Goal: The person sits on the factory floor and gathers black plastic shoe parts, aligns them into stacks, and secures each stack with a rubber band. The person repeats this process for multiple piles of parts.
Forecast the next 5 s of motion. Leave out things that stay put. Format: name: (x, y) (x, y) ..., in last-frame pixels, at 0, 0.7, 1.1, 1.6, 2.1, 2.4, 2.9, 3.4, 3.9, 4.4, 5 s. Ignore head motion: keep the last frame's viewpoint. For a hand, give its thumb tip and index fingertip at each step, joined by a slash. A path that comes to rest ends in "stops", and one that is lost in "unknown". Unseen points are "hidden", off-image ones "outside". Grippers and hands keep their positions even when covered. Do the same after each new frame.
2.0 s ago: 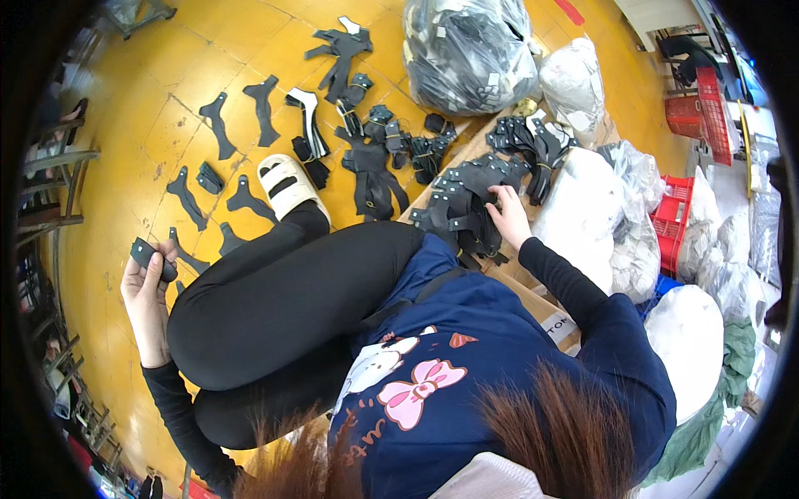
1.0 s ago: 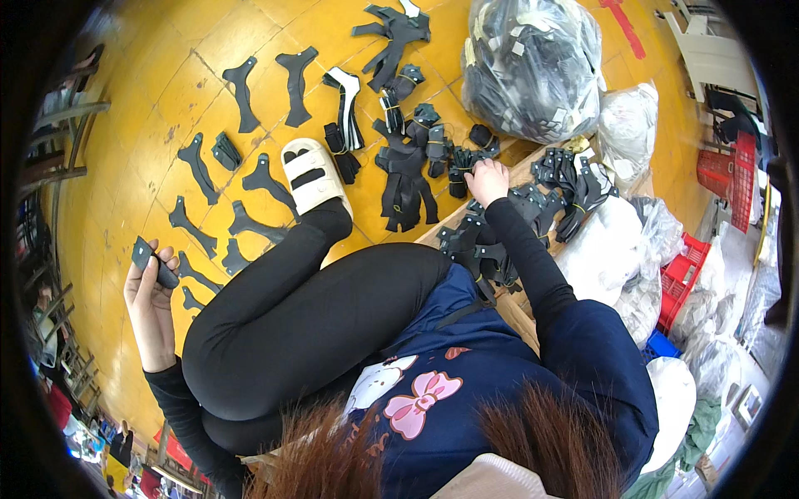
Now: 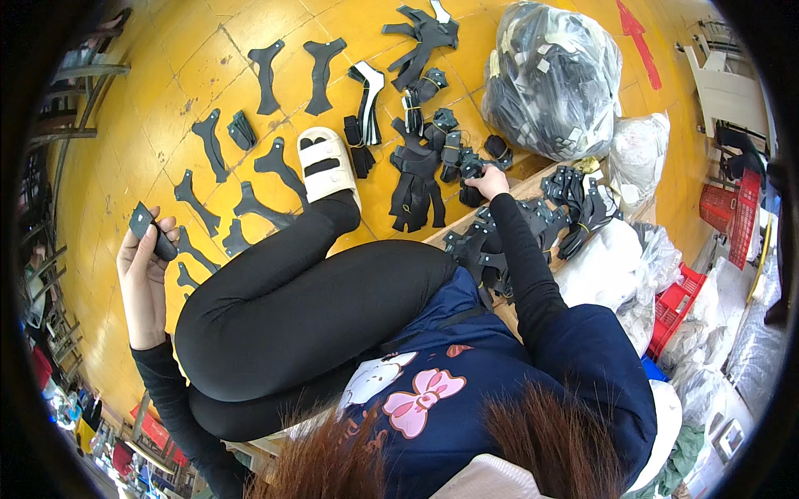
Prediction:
rubber-banded bundle of black tabs: (498, 148) (498, 148) (498, 148) (498, 148) (498, 148) (498, 148) (498, 148) (498, 148) (498, 148) (498, 148) (483, 140)
banded bundle of black and white parts: (412, 114) (412, 114) (412, 114) (412, 114) (412, 111) (389, 114) stops
right hand: (466, 183)/(483, 172) (484, 153)/(483, 149) (460, 149)/(464, 148) (451, 171)/(454, 181) (406, 132)/(424, 108) (387, 148)/(407, 113) (424, 159)/(456, 131) (416, 193)/(448, 187) (472, 178)/(489, 166) (480, 181)/(489, 170) (484, 152)/(500, 139)

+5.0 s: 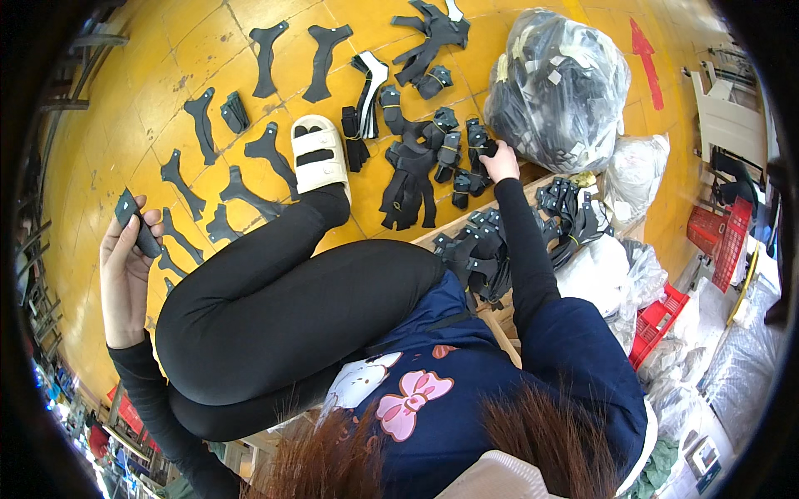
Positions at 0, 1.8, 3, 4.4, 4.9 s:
small black shoe tab piece: (137, 223) (84, 262) (77, 262) (98, 255) (76, 267)
rubber-banded bundle of black tabs: (482, 143) (94, 303) (135, 292) (107, 304) (81, 319)
left hand: (131, 220)/(143, 199) (91, 293)/(89, 215) (78, 270)/(98, 244) (100, 256)/(117, 221) (64, 263)/(86, 220)
right hand: (480, 155)/(498, 143) (167, 256)/(98, 212) (182, 257)/(154, 248) (163, 262)/(125, 264) (146, 283)/(114, 303)

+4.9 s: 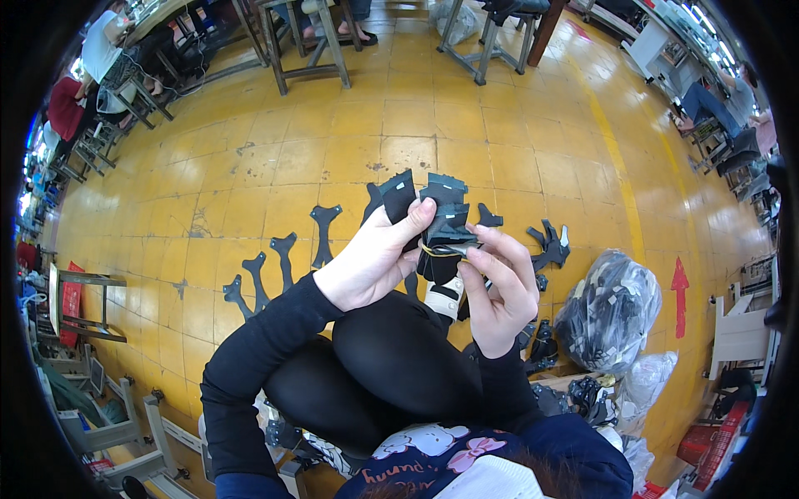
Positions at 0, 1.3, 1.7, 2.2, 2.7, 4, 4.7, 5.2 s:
small black shoe tab piece: (401, 202) (401, 204) (404, 209) (403, 206) (396, 203) (379, 211) (350, 189) (381, 189)
rubber-banded bundle of black tabs: (443, 231) (447, 232) (444, 236) (445, 236) (447, 231) (455, 246) stops
left hand: (424, 194)/(444, 200) (426, 199)/(441, 209) (423, 201)/(444, 210) (424, 200)/(442, 207) (430, 209)/(424, 214) (442, 233)/(399, 226) (418, 212)/(372, 201) (428, 211)/(408, 195)
right hand: (457, 264)/(466, 252) (453, 280)/(453, 265) (456, 272)/(453, 252) (454, 269)/(450, 257) (441, 276)/(443, 260) (446, 280)/(449, 253) (448, 279)/(447, 264) (444, 276)/(449, 256)

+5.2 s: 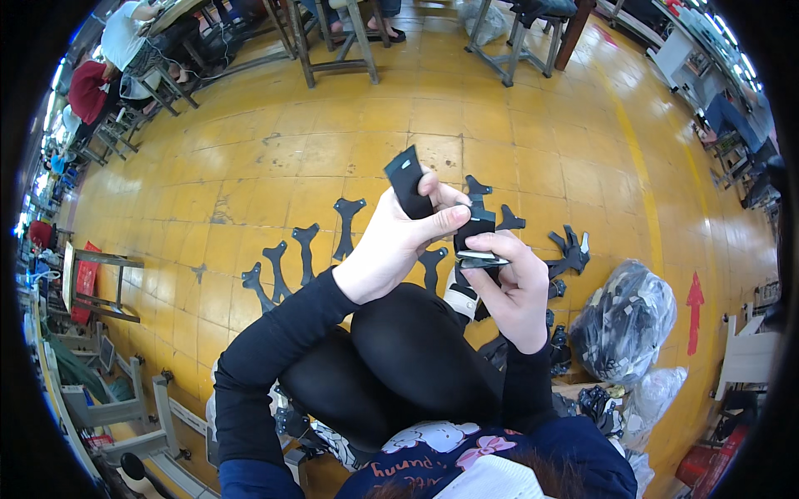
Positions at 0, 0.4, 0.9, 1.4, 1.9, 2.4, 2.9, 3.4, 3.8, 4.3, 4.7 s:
small black shoe tab piece: (409, 182) (430, 200) (436, 208) (429, 198) (430, 198) (429, 197) (428, 195) (433, 200) (434, 208) (375, 168) (399, 178)
small black shoe tab piece: hidden hidden hidden hidden hidden hidden hidden hidden hidden (417, 166) (448, 170)
rubber-banded bundle of black tabs: (476, 245) (486, 243) (482, 244) (483, 242) (484, 246) (487, 249) (475, 249) (473, 257) (470, 250) (476, 249) (533, 324)
left hand: (455, 206)/(435, 190) (466, 215)/(489, 192) (474, 228)/(484, 219) (458, 211)/(474, 204) (469, 228)/(478, 192) (473, 227)/(477, 200) (464, 219)/(468, 216) (460, 236)/(461, 225) (466, 233)/(466, 210) (405, 157)/(423, 148) (441, 193)/(450, 148)
right hand: (466, 273)/(472, 252) (473, 270)/(479, 245) (467, 266)/(475, 239) (473, 264)/(512, 211) (481, 275)/(498, 264) (477, 266)/(507, 233) (469, 270)/(473, 254) (467, 267)/(488, 228) (464, 261)/(468, 238) (473, 268)/(479, 239) (531, 328)/(538, 318)

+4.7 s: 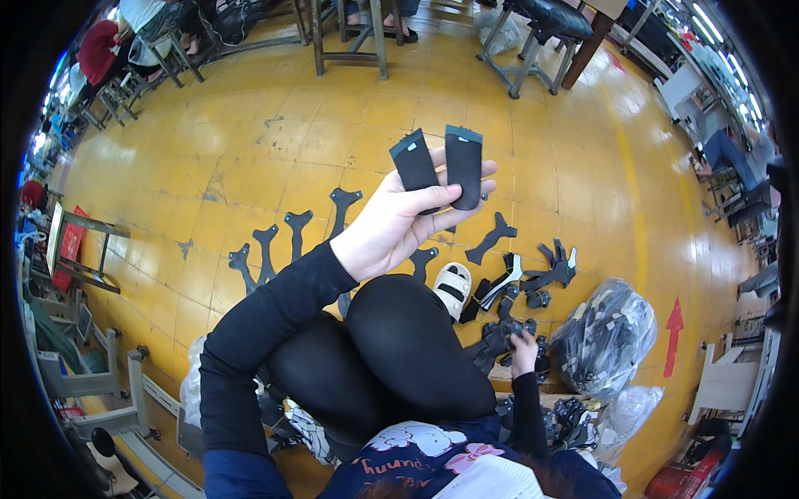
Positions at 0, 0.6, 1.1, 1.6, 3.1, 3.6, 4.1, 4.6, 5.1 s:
small black shoe tab piece: (416, 168) (432, 185) (425, 186) (437, 202) (353, 253) (318, 261) (394, 246) hidden hidden
small black shoe tab piece: (463, 167) (477, 187) (464, 187) (474, 208) (360, 258) (322, 263) (414, 245) (423, 220) hidden
left hand: (456, 187)/(467, 147) (390, 136)/(485, 160) (396, 143)/(474, 162) (441, 170)/(485, 188) (363, 240)/(366, 257) (318, 249)/(327, 261) (394, 242)/(399, 237) (405, 229)/(408, 235) (401, 235)/(404, 236)
right hand: (513, 336)/(521, 327) (500, 351)/(501, 346) (512, 363)/(501, 360) (531, 300)/(532, 290) (415, 277)/(416, 268) (474, 325)/(478, 319) (421, 246)/(417, 245) (423, 221)/(423, 223) (410, 230)/(424, 220)

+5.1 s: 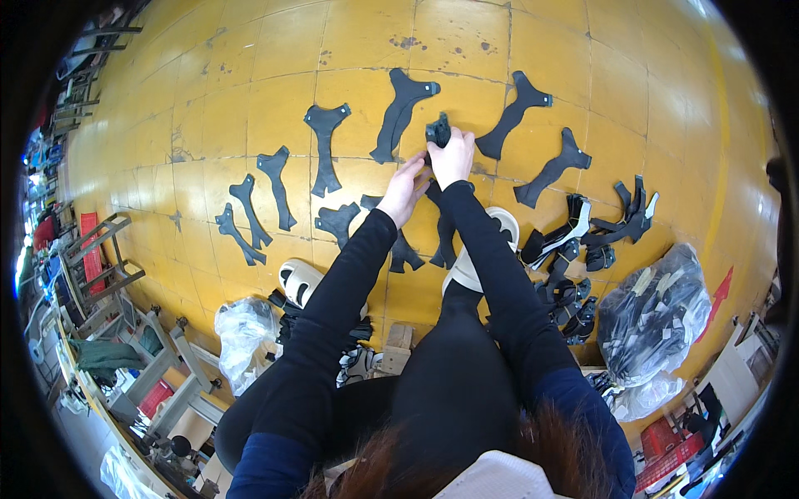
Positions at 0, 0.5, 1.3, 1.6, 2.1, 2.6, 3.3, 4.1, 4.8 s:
loose stack of black tabs: (438, 135) (428, 143) (431, 148) (429, 151) (430, 194) (457, 296) (474, 231) (478, 240) (477, 245)
left hand: (418, 160)/(424, 154) (397, 190)/(403, 183) (397, 200)/(402, 192) (393, 202)/(400, 194) (423, 192)/(427, 169) (461, 318)/(476, 294) (482, 262)/(482, 230) (486, 275)/(481, 248) (485, 283)/(474, 249)
right hand: (432, 145)/(453, 128) (425, 157)/(436, 134) (434, 158)/(431, 128) (428, 165)/(431, 135) (436, 222)/(443, 173) (470, 306)/(447, 250) (495, 243)/(518, 192) (498, 236)/(503, 224) (483, 247)/(490, 231)

